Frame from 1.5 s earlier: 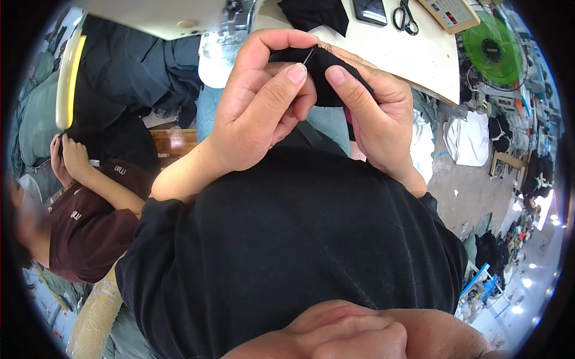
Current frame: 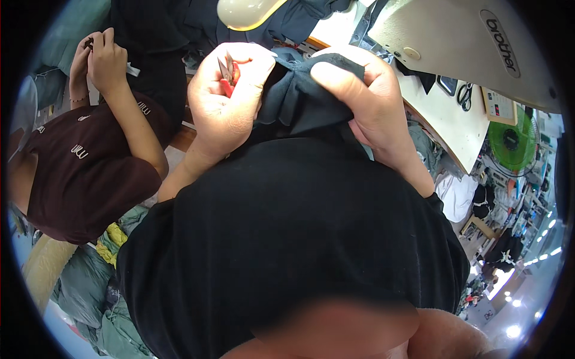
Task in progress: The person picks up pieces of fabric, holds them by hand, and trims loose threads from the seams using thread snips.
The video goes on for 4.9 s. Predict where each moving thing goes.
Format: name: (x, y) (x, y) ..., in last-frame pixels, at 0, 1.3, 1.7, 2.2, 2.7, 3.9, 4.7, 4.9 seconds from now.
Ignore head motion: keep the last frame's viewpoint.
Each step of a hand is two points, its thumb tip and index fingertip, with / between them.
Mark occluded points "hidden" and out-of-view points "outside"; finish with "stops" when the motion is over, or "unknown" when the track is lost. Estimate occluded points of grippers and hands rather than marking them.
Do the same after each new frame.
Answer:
red thread snips: (228, 79) (301, 70) (262, 75) (297, 73) (296, 70) (295, 67) (301, 70) (299, 70)
dark fabric garment: (295, 94) (321, 91) (311, 89) (319, 84) (316, 81) (312, 79) (320, 79) (318, 81)
left hand: (264, 66)/(263, 61) (292, 75)/(311, 54) (294, 72)/(296, 61) (285, 75)/(306, 44) (288, 78)/(307, 52) (290, 83)/(297, 67) (292, 79)/(302, 46) (292, 80)/(301, 50)
right hand: (323, 68)/(313, 64) (324, 80)/(318, 70) (330, 82)/(324, 69) (339, 73)/(332, 56) (333, 81)/(328, 60) (329, 83)/(321, 68) (340, 70)/(333, 60) (338, 72)/(332, 61)

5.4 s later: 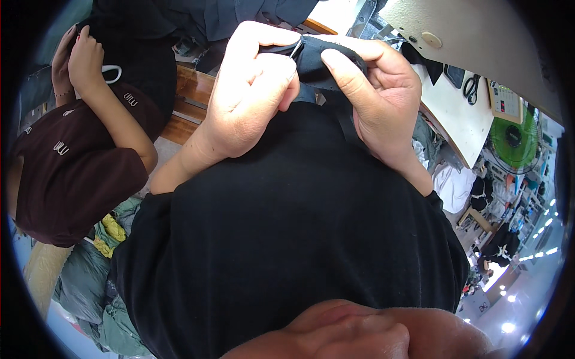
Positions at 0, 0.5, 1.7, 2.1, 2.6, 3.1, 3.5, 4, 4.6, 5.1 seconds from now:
red thread snips: (295, 52) (295, 54) (240, 62) (295, 67) (309, 58) (309, 48) (275, 63) (261, 56) (310, 46) (308, 50)
dark fabric garment: (314, 66) (314, 66) (308, 89) (322, 82) (330, 79) (328, 71) (319, 76) (320, 84) (329, 65) (323, 74)
left hand: (286, 66)/(295, 39) (284, 66)/(297, 42) (279, 52)/(279, 51) (282, 67)/(306, 29) (298, 60)/(320, 32) (297, 55)/(315, 33) (306, 62)/(312, 39) (294, 53)/(299, 31) (300, 54)/(320, 25) (298, 63)/(315, 34)
right hand: (335, 63)/(327, 45) (334, 64)/(327, 46) (328, 66)/(324, 60) (332, 59)/(327, 52) (337, 59)/(334, 51) (329, 56)/(329, 44) (331, 63)/(337, 53) (334, 61)/(330, 56) (340, 50)/(336, 40) (330, 59)/(329, 49)

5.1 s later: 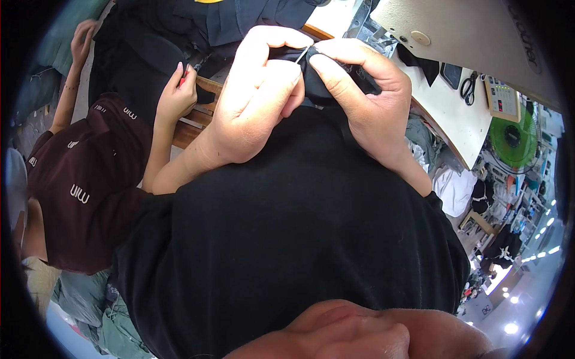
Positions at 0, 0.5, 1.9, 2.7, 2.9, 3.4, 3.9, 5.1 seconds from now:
red thread snips: (300, 57) (255, 62) (300, 59) (304, 60) (302, 61) (288, 67) (273, 73) (291, 72)
dark fabric garment: (315, 81) (307, 78) (316, 77) (321, 75) (320, 75) (304, 81) (306, 103) (328, 85)
left hand: (290, 71)/(306, 42) (285, 58)/(283, 49) (293, 72)/(311, 34) (297, 71)/(315, 38) (294, 71)/(312, 38) (292, 78)/(299, 50) (298, 76)/(308, 56) (303, 82)/(317, 25)
right hand: (322, 66)/(321, 56) (329, 73)/(331, 64) (333, 71)/(342, 60) (337, 70)/(345, 62) (337, 71)/(346, 63) (318, 82)/(328, 73) (323, 84)/(331, 78) (335, 63)/(333, 45)

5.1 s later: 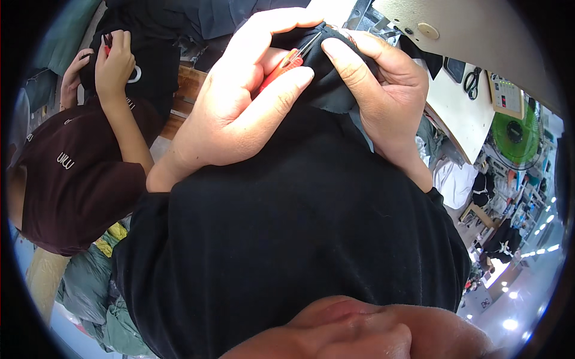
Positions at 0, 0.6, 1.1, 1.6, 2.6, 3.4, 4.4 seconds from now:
red thread snips: (287, 65) (298, 53) (295, 52) (296, 56) (258, 59) (264, 55) (308, 38)
dark fabric garment: (327, 77) (324, 77) (324, 76) (325, 73) (309, 92) (315, 76) (325, 59)
left hand: (299, 75)/(314, 14) (303, 63)/(315, 19) (297, 64)/(310, 20) (297, 64)/(311, 17) (287, 54)/(282, 53) (298, 48)/(299, 25) (309, 53)/(322, 19)
right hand: (334, 54)/(332, 36) (332, 55)/(333, 39) (334, 56)/(336, 39) (336, 55)/(337, 36) (332, 77)/(336, 71) (334, 47)/(332, 41) (335, 41)/(333, 21)

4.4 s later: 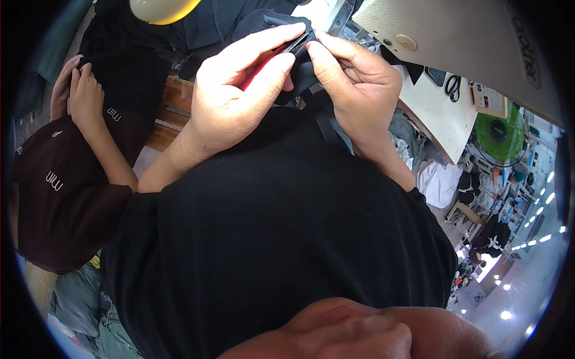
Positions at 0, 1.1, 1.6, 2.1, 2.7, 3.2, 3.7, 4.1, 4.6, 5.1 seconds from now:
red thread snips: (287, 51) (286, 42) (295, 50) (294, 51) (292, 52) (237, 50) (284, 61) (296, 57) (296, 55) (274, 55)
dark fabric garment: (304, 72) (298, 71) (306, 68) (304, 69) (303, 76) (294, 95) (308, 81) (313, 82) (308, 87) (306, 76)
left hand: (288, 66)/(302, 33) (273, 55)/(290, 32) (289, 65)/(306, 32) (284, 61)/(304, 32) (278, 58)/(296, 34) (273, 60)/(276, 52) (270, 62)/(296, 29) (285, 60)/(304, 28) (286, 66)/(305, 39) (258, 64)/(287, 30)
right hand: (314, 53)/(313, 33) (314, 60)/(310, 42) (319, 55)/(316, 37) (315, 58)/(312, 39) (317, 59)/(313, 42) (313, 71)/(312, 62) (331, 56)/(329, 41) (331, 59)/(331, 40) (322, 64)/(323, 50) (335, 62)/(338, 48)

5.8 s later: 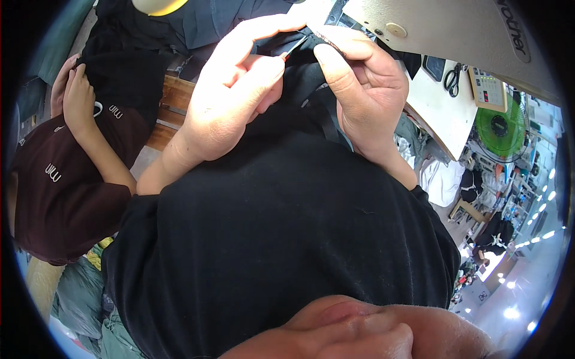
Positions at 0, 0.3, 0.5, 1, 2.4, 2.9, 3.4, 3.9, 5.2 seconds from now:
red thread snips: (287, 54) (288, 53) (288, 55) (288, 53) (225, 47) (283, 53) (285, 54) (287, 54) (291, 54)
dark fabric garment: (303, 72) (300, 75) (300, 77) (296, 76) (288, 91) (302, 77) (300, 83) (297, 86) (302, 81)
left hand: (278, 63)/(298, 25) (278, 65)/(297, 30) (282, 67)/(297, 31) (281, 69)/(295, 31) (250, 41)/(250, 20) (274, 59)/(299, 28) (275, 62)/(293, 31) (280, 66)/(294, 35) (283, 61)/(302, 38)
right hand: (323, 58)/(323, 40) (315, 61)/(318, 46) (316, 62)/(322, 47) (313, 66)/(317, 50) (303, 63)/(297, 48) (316, 54)/(316, 36) (311, 60)/(314, 40) (307, 62)/(311, 48) (314, 61)/(321, 48)

